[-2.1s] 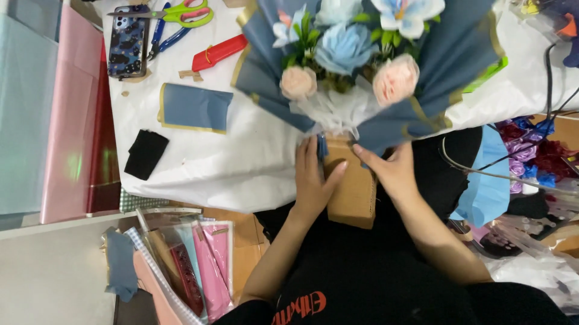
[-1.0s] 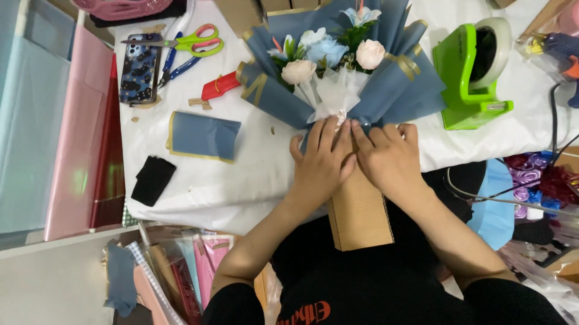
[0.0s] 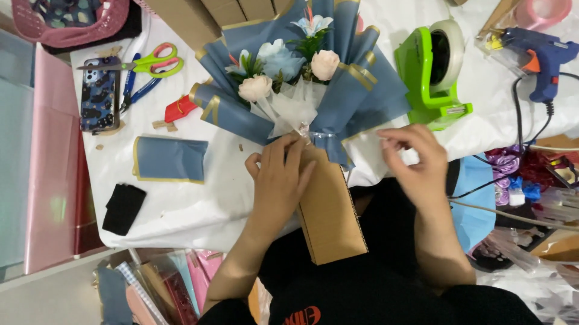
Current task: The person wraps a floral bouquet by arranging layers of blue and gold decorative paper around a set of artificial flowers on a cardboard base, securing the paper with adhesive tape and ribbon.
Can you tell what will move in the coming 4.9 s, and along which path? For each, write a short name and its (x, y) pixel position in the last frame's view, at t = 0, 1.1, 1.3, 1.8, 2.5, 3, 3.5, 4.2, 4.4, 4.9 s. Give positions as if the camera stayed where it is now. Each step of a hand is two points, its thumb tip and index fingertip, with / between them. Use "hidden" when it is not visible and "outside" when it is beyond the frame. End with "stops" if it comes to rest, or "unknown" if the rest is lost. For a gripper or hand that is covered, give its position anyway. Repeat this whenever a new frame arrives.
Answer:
artificial flower bouquet on cardboard base: (297, 107) (294, 104) (293, 103) (282, 102) (297, 91) (297, 91) (282, 99) (277, 104) (270, 104) (262, 107)
folded blue paper sheet with gold trim: (342, 104) (331, 100) (330, 101) (306, 101) (268, 108) (216, 143) stops
strip of clear tape: (357, 135) hidden hidden (355, 134) (348, 131) (348, 130) (344, 124) (348, 116) (343, 110) (370, 94)
left hand: (313, 162)/(302, 142) (318, 136)/(312, 114) (322, 136)/(314, 113) (285, 135)/(287, 114) (250, 152)/(223, 133) (370, 215)/(367, 175) (323, 208)/(324, 158) (327, 204)/(321, 159) (326, 206)/(316, 160) (324, 206)/(309, 160)
right hand: (384, 139)/(381, 130) (339, 144)/(340, 142) (343, 146)/(346, 145) (381, 127)/(378, 130) (372, 114)/(385, 110) (351, 130)/(379, 118) (350, 119)/(384, 104) (355, 107)/(394, 93) (348, 100)/(385, 85) (375, 88)/(417, 73)

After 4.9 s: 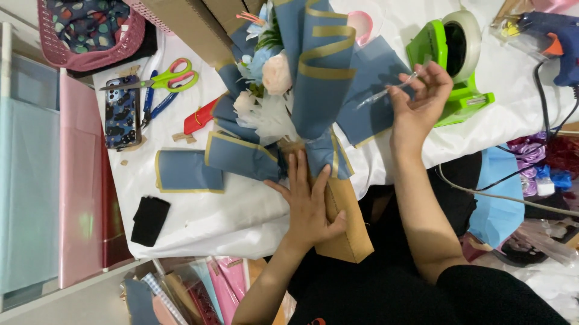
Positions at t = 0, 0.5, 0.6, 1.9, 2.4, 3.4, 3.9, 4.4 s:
artificial flower bouquet on cardboard base: (280, 114) (307, 85) stops
strip of clear tape: (385, 92) (388, 137) (373, 153) (355, 172) (358, 165) (352, 163) (374, 142) hidden
left hand: (348, 207)/(330, 162) (378, 171)/(365, 133) (356, 163)/(363, 153) (351, 175)/(349, 167) (353, 173)/(353, 160) (344, 163)/(338, 134) (358, 159)/(357, 120) (297, 151)/(304, 145)
right hand: (391, 86)/(433, 68) (406, 131)/(458, 116) (382, 157)/(427, 131) (357, 176)/(368, 161) (359, 162)/(363, 153) (360, 178)/(355, 170) (387, 142)/(386, 143) outside

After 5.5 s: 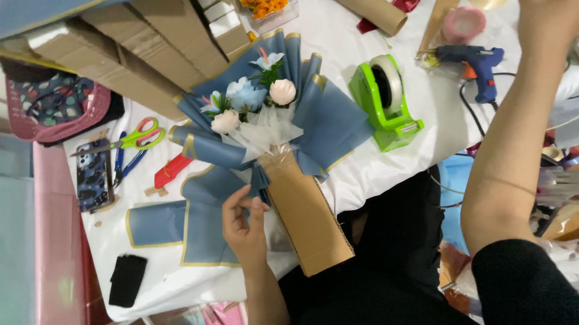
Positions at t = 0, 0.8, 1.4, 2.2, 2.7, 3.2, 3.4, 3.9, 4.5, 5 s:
artificial flower bouquet on cardboard base: (266, 130) (266, 130) (266, 130) (266, 130) (266, 130) (266, 130) (266, 130) (270, 133) (289, 167) (267, 138)
folded blue paper sheet with gold trim: (208, 217) (201, 229) (203, 192) (304, 176) (308, 160) (325, 166) (339, 174) (350, 134) (360, 168) (372, 157)
left hand: (254, 200)/(248, 189) (178, 256)/(156, 258) (211, 265)/(168, 258) (271, 208)/(240, 174) (287, 197)/(282, 173) (305, 203)/(282, 167) (306, 198)/(294, 170) (326, 221)/(323, 212) (333, 246)/(340, 247) (316, 222)/(299, 191)

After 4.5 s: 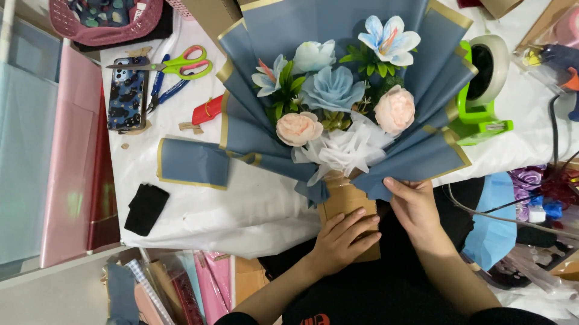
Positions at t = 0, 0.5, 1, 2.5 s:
artificial flower bouquet on cardboard base: (342, 140) (340, 102) stops
folded blue paper sheet with gold trim: (418, 161) (436, 152) (418, 147) (430, 161)
left hand: (370, 232)/(378, 235) (372, 204)/(363, 168) (369, 175)/(367, 161) (373, 183)/(375, 175)
right hand: (386, 180)/(391, 161) (407, 179)/(422, 149) (396, 191)/(414, 154) (386, 182)/(388, 168)

